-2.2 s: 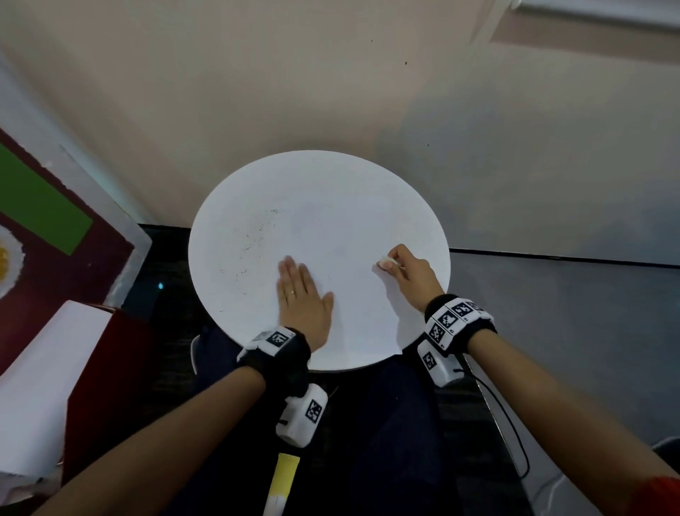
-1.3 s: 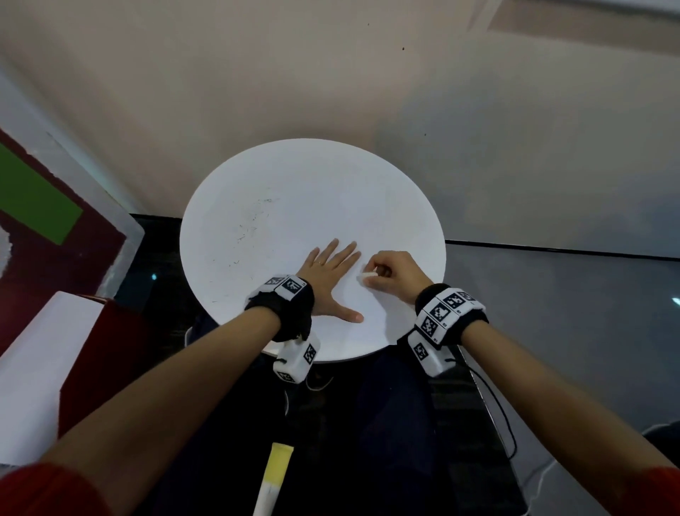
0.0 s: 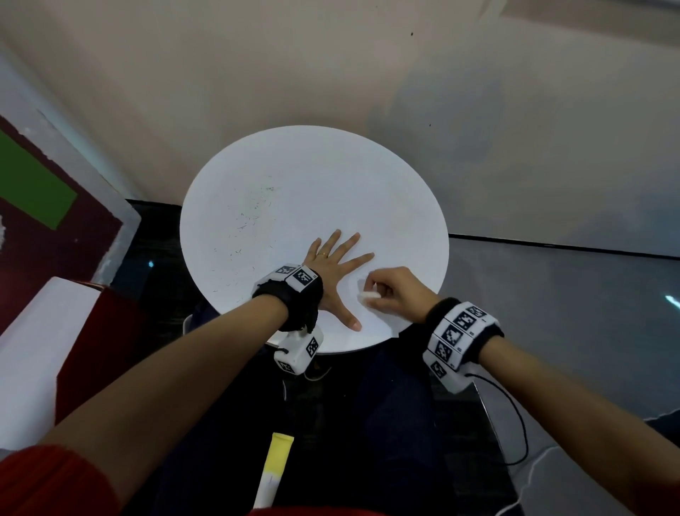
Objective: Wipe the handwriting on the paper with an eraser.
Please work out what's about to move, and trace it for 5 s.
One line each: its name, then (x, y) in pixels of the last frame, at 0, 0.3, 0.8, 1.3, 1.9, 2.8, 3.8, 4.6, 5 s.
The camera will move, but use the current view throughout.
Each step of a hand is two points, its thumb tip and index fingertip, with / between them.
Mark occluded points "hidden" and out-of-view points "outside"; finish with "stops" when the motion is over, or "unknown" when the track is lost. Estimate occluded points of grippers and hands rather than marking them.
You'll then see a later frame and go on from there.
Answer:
small white eraser: (369, 296) (374, 292) (373, 304) (371, 266) (374, 276) (382, 287) (382, 264) (389, 285) (390, 276)
left hand: (357, 329)/(371, 251) (358, 329)/(373, 252) (360, 326)/(371, 247) (365, 315)/(369, 247) (364, 320)/(371, 245) (365, 320)/(373, 246) (371, 325)/(377, 248) stops
right hand: (363, 300)/(374, 300) (368, 296)/(379, 297) (369, 309)/(373, 306) (369, 268)/(373, 268) (370, 278)/(376, 280) (379, 290)/(392, 288) (380, 270)/(385, 270) (386, 287)/(394, 284) (387, 279)/(396, 278)

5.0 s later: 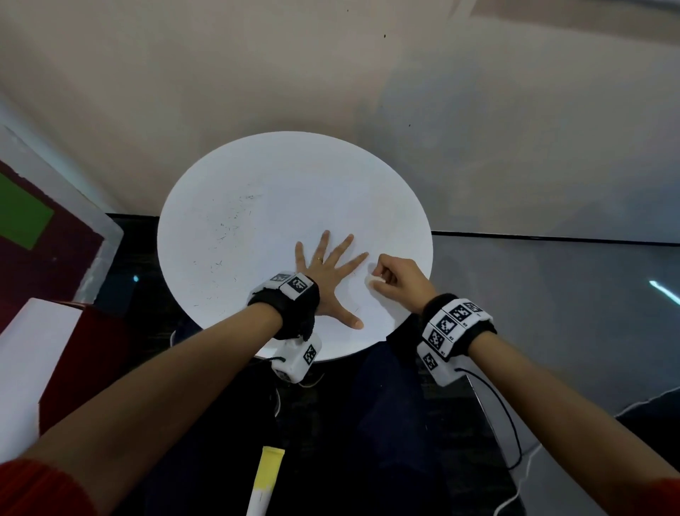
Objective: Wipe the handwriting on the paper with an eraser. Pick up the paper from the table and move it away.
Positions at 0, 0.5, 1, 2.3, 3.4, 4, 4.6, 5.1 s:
small white eraser: (375, 280) (373, 296) (374, 303) (375, 308) (377, 262) (361, 201) (336, 160) (440, 144)
white sheet of paper: (319, 255) (319, 255) (319, 255) (319, 255) (315, 260) (320, 196) (293, 148) (401, 127)
left hand: (362, 329)/(365, 253) (359, 337)/(368, 265) (360, 338)/(369, 265) (359, 338)/(369, 266) (360, 332)/(338, 264) (346, 338)/(341, 288) (342, 344)/(340, 303) (380, 315)/(394, 284)
right hand: (372, 283)/(381, 282) (367, 299)/(377, 299) (368, 305)/(380, 304) (368, 307)/(381, 306) (365, 254)/(371, 261) (357, 198)/(361, 196) (350, 155)/(353, 156) (442, 143)/(447, 145)

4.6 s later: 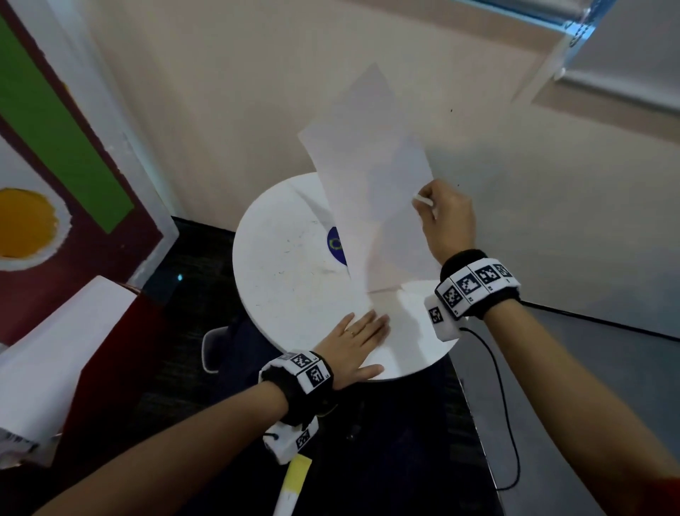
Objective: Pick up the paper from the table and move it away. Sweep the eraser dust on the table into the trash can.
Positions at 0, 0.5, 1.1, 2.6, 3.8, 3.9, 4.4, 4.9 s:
small white eraser: (424, 200) (506, 205) (555, 218) hidden hidden (421, 260) stops
white sheet of paper: (372, 186) (465, 185) (500, 201) (410, 266) stops
dark eraser dust: (296, 257) (296, 257) (296, 257) (296, 257) (287, 261) (275, 280) (277, 285) (290, 284)
left hand: (381, 367)/(381, 330) (419, 347)/(435, 321) (415, 347)/(425, 320) (248, 423)/(281, 405) (246, 400)/(274, 403) (246, 398)/(272, 406) (245, 402)/(273, 398) (268, 299)/(280, 275)
right hand: (419, 199)/(422, 201) (500, 203)/(503, 205) (540, 212)/(550, 213) (315, 225)/(317, 204) (276, 242)/(277, 219) (274, 284)/(264, 256) (279, 298)/(273, 266) (300, 274)/(310, 250)

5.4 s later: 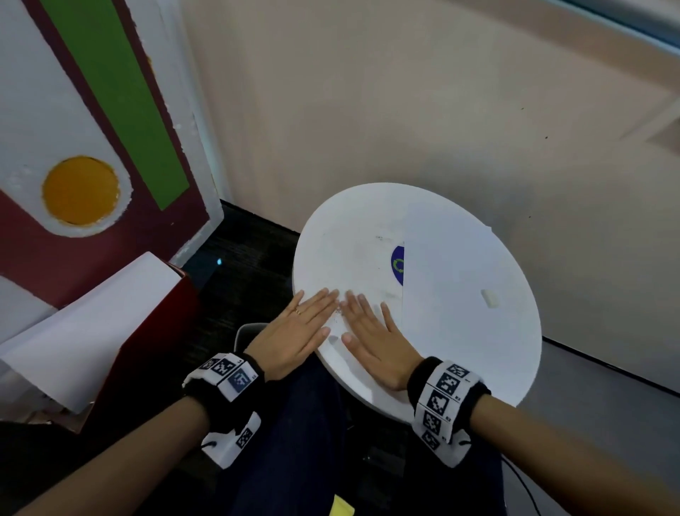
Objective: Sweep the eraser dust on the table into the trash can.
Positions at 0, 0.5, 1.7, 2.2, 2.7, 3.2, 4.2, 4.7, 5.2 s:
small clear plastic trash can: (249, 335) (249, 335) (249, 335) (249, 335) (255, 330) (237, 303) (272, 357) (261, 358) (280, 357)
dark eraser dust: (339, 313) (333, 311) (321, 315) (321, 315) (321, 315) (321, 315) (299, 328) hidden hidden
left hand: (329, 327)/(337, 298) (279, 346)/(280, 308) (225, 379)/(238, 358) (222, 373)/(230, 353) (243, 359)/(238, 357) (215, 309)/(218, 305) (249, 345)/(236, 335) (250, 348)/(236, 338) (252, 349)/(243, 338)
right hand: (347, 333)/(348, 296) (311, 337)/(348, 315) (351, 315)/(362, 287) (325, 412)/(365, 317) unknown

